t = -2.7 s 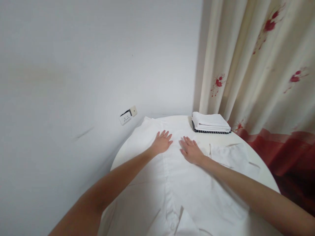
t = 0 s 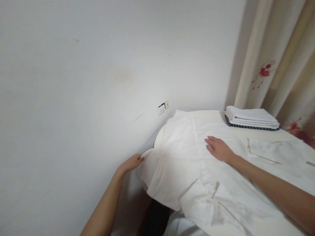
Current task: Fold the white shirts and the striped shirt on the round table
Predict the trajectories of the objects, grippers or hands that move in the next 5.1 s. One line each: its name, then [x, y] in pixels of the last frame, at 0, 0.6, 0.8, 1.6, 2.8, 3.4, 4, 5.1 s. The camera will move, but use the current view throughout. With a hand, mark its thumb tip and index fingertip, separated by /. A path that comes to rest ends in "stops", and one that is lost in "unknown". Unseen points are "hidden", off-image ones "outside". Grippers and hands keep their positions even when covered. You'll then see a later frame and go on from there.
left hand: [144, 158]/[143, 161] [175, 136]/[176, 134] [188, 146]/[191, 143] [156, 176]/[162, 164] [184, 141]/[187, 134] [168, 147]/[170, 144] [166, 144]/[168, 143] [164, 188]/[168, 192]
right hand: [207, 146]/[205, 140] [208, 146]/[205, 140] [208, 146]/[205, 140] [205, 146]/[202, 142] [202, 137]/[203, 130] [202, 148]/[200, 141] [214, 122]/[211, 112] [217, 122]/[216, 120]

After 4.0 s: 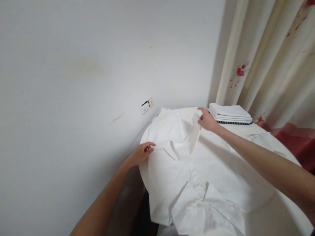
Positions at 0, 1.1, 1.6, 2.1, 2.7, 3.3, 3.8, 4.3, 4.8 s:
left hand: [152, 149]/[154, 147] [152, 204]/[157, 207] [145, 172]/[144, 176] [147, 151]/[147, 154] [155, 151]/[156, 146] [155, 160]/[154, 149] [155, 186]/[162, 170] [148, 206]/[150, 210] [147, 209]/[148, 216]
right hand: [200, 122]/[197, 110] [202, 121]/[201, 118] [202, 122]/[202, 124] [204, 118]/[202, 118] [201, 124]/[200, 121] [194, 127]/[196, 122] [194, 131]/[193, 126] stops

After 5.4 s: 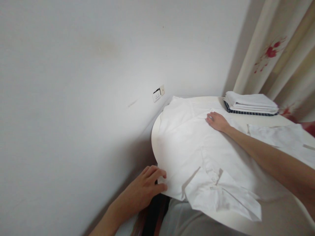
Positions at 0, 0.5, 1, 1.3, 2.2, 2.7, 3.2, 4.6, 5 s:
white collared shirt: [204, 151] [205, 151] [205, 151] [204, 152] [204, 149] [204, 149] [204, 149] [206, 148] [211, 148]
left hand: [157, 187]/[166, 191] [161, 183]/[161, 188] [157, 171]/[152, 185] [164, 182]/[155, 194] [175, 148]/[172, 136] [174, 148]/[172, 136] [183, 153]/[189, 142] [213, 136]/[211, 131] [193, 109]/[193, 103]
right hand: [207, 119]/[207, 117] [208, 118]/[207, 117] [208, 118]/[208, 117] [208, 118]/[208, 117] [196, 119]/[197, 114] [205, 118]/[206, 111] [218, 128]/[214, 122] [220, 142]/[215, 141] [278, 126]/[271, 123]

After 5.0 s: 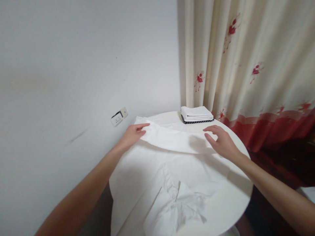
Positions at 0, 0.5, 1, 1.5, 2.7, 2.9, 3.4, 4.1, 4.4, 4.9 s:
left hand: [148, 132]/[149, 125] [130, 138]/[130, 134] [129, 138]/[129, 134] [130, 143]/[129, 138] [130, 137]/[129, 136] [129, 135]/[129, 132] [136, 134]/[138, 130] [144, 138]/[141, 132] stops
right hand: [206, 134]/[203, 132] [209, 143]/[204, 143] [190, 151]/[189, 141] [199, 169]/[190, 158] [197, 140]/[195, 141] [198, 138]/[197, 140] [194, 139]/[191, 136] [190, 149]/[192, 141] [202, 143]/[203, 139] [204, 137]/[200, 132]

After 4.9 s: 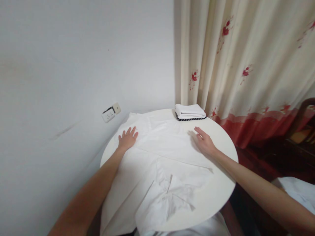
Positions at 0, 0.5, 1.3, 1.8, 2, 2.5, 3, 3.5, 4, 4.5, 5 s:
white collared shirt: [157, 164] [156, 163] [157, 162] [160, 162] [161, 161] [160, 162] [160, 162] [162, 161] [159, 161] [159, 160] [162, 160]
left hand: [137, 133]/[135, 127] [137, 133]/[135, 127] [137, 133]/[135, 128] [115, 136]/[117, 130] [109, 136]/[109, 129] [136, 136]/[137, 130] [135, 135]/[134, 129] [134, 135]/[133, 130] [123, 134]/[124, 131] [125, 134]/[126, 132] [125, 135]/[126, 133]
right hand: [196, 134]/[193, 129] [188, 158]/[183, 148] [187, 130]/[185, 127] [188, 131]/[186, 128] [189, 130]/[186, 128] [191, 130]/[188, 128] [191, 130]/[188, 129] [192, 132]/[189, 129] [199, 129]/[196, 127] [198, 130]/[194, 129] [197, 132]/[194, 131]

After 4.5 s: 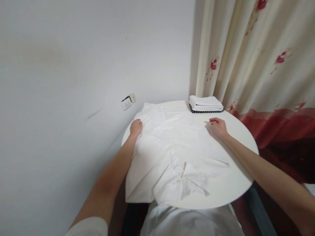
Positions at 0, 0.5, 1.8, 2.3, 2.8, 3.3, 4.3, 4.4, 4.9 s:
left hand: [141, 121]/[141, 119] [141, 122]/[141, 120] [137, 122]/[139, 120] [137, 122]/[139, 120] [142, 120]/[143, 116] [155, 124]/[153, 119] [164, 131]/[167, 125] [166, 132]/[169, 126] [166, 133]/[170, 127]
right hand: [212, 123]/[209, 121] [212, 124]/[208, 123] [211, 124]/[208, 124] [211, 124]/[207, 124] [210, 124]/[207, 124] [210, 124]/[207, 124] [190, 138]/[186, 130] [190, 138]/[187, 130] [178, 146]/[173, 135]

